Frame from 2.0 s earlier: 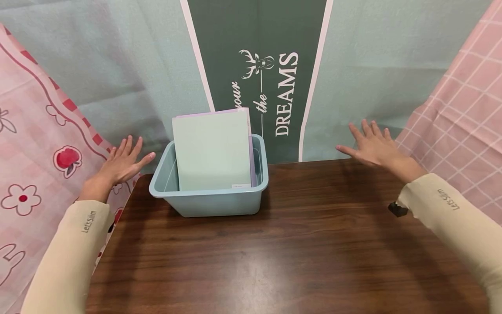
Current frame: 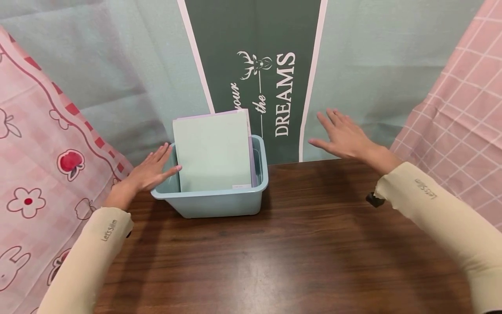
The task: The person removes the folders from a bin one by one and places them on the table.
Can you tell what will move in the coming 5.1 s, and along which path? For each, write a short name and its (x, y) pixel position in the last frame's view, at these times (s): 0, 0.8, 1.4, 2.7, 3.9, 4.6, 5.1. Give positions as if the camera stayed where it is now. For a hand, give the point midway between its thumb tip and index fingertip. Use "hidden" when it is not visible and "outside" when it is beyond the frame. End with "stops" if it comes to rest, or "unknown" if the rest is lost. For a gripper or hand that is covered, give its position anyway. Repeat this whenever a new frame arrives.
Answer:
right hand: (321, 125) (300, 129) (279, 130) (246, 135) (230, 135) (231, 141) (234, 140)

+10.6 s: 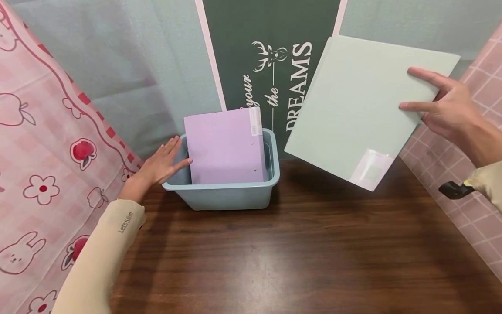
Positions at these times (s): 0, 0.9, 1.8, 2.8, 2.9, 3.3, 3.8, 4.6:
light green folder: hidden (385, 143) (398, 156) (410, 160) (409, 162) (403, 166) (405, 169) (401, 173)

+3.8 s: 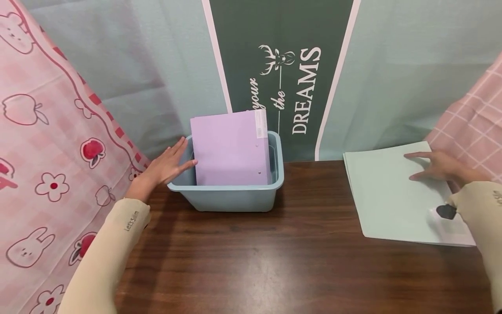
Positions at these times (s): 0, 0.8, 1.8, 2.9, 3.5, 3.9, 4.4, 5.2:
right hand: (418, 168) (417, 174) (417, 161) (384, 137) (346, 127) (322, 120) (296, 118) (275, 121)

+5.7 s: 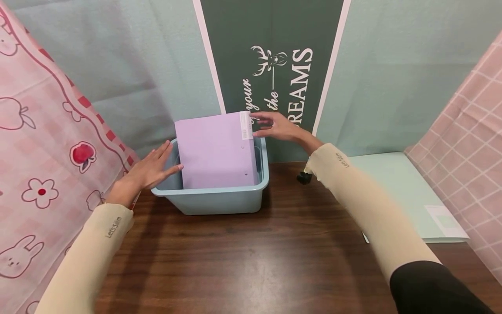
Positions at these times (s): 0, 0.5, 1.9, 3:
purple binder folder: (217, 154) (217, 154) (216, 154) (222, 145)
right hand: (256, 123) (248, 122) (239, 139) (250, 123)

